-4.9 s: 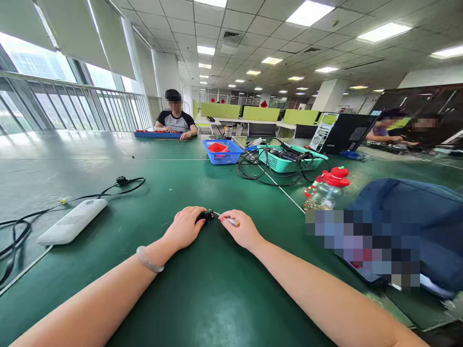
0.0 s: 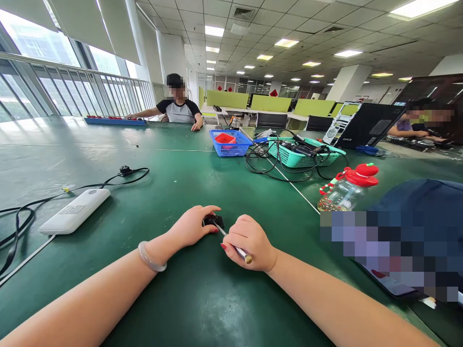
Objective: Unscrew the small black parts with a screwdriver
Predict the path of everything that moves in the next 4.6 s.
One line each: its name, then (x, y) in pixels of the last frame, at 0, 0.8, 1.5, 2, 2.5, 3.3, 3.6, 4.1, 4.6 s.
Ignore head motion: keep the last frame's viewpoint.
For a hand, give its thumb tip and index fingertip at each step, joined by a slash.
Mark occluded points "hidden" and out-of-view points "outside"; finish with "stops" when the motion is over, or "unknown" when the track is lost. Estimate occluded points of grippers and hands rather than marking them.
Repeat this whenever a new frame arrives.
small screwdriver with gold cap: (234, 244) (229, 253) (228, 252) (228, 250) (235, 229) (243, 222) (244, 221) (241, 228) (245, 219)
right hand: (224, 242)/(227, 248) (218, 254)/(228, 256) (217, 252)/(227, 254) (217, 250)/(227, 252) (227, 226)/(229, 233) (237, 213)/(236, 226) (237, 212)/(236, 228) (231, 223)/(229, 236) (243, 208)/(237, 223)

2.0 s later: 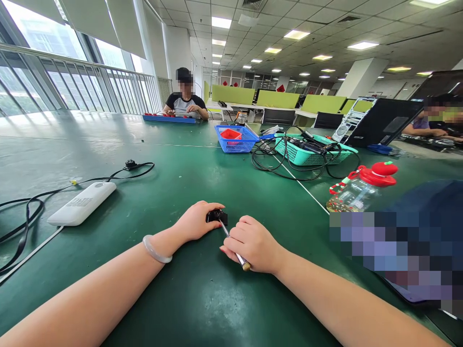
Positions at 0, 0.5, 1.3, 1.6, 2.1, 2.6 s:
small screwdriver with gold cap: (234, 247) (242, 226) (250, 219) (251, 219) (248, 226) (253, 216)
right hand: (223, 246)/(233, 248) (233, 223)/(235, 230) (244, 210)/(242, 223) (244, 208)/(243, 225) (238, 220)/(235, 233) (251, 205)/(244, 219)

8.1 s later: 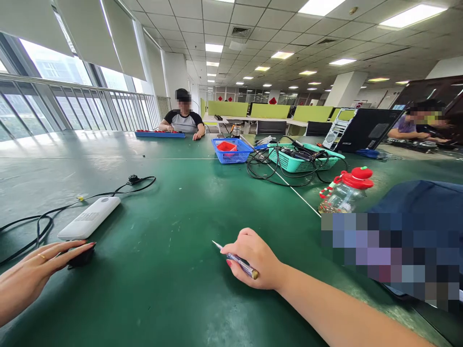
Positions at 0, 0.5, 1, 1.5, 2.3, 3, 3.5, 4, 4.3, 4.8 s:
small screwdriver with gold cap: (237, 260) (235, 260) (233, 259) (238, 240) (230, 248) (236, 230) (241, 220) (238, 228) (233, 240) (240, 231)
right hand: (234, 260)/(222, 255) (232, 261)/(221, 256) (228, 260)/(220, 259) (228, 246)/(226, 245) (229, 250)/(221, 251) (232, 231)/(229, 231) (237, 217)/(236, 220) (235, 225)/(236, 233) (227, 238)/(227, 243) (236, 228)/(235, 233)

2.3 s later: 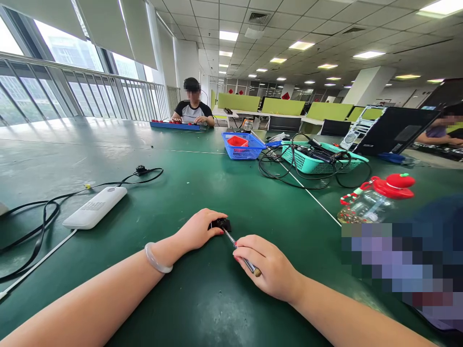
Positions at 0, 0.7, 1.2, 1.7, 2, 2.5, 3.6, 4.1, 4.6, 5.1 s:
small screwdriver with gold cap: (243, 254) (250, 235) (255, 223) (253, 233) (247, 246) (256, 236) (260, 217) (256, 218) (247, 230) (258, 234)
black plastic part: (220, 226) (222, 226) (223, 229) (223, 228) (225, 230) (223, 229) (220, 224) (217, 222) (217, 223) (215, 239)
left hand: (222, 230)/(228, 217) (223, 233)/(228, 205) (224, 237)/(232, 209) (222, 237)/(231, 210) (225, 238)/(234, 215) (225, 239)/(234, 216) (216, 216)/(221, 219) (222, 227)/(225, 219) (225, 229)/(227, 213) (218, 244)/(224, 238)
right hand: (241, 256)/(233, 257) (246, 236)/(242, 235) (250, 219)/(249, 222) (249, 229)/(249, 237) (240, 243)/(240, 249) (251, 233)/(249, 238) (257, 216)/(254, 217) (253, 220)/(248, 220) (245, 232)/(241, 231) (254, 234)/(251, 233)

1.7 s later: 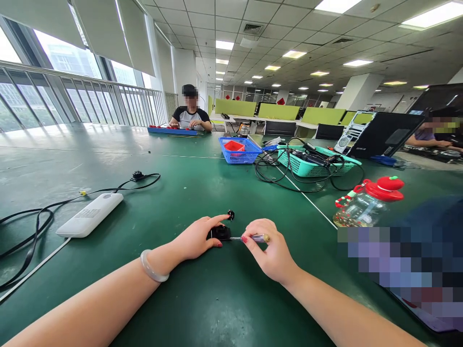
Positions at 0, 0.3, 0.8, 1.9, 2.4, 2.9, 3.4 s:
small screwdriver with gold cap: (250, 238) (244, 251) (252, 242) (257, 222) (253, 223) (244, 236) (255, 239)
black plastic part: (220, 233) (222, 235) (221, 235) (218, 230) (215, 228) (215, 228) (212, 245)
left hand: (220, 243)/(228, 215) (223, 244)/(231, 220) (222, 244)/(231, 222) (214, 222)/(218, 224) (220, 232)/(222, 225) (222, 234)/(224, 218) (216, 250)/(222, 244)
right hand: (246, 234)/(246, 243) (237, 249)/(237, 255) (248, 238)/(246, 243) (254, 221)/(251, 222) (249, 225)/(245, 225) (242, 237)/(238, 237) (251, 239)/(248, 239)

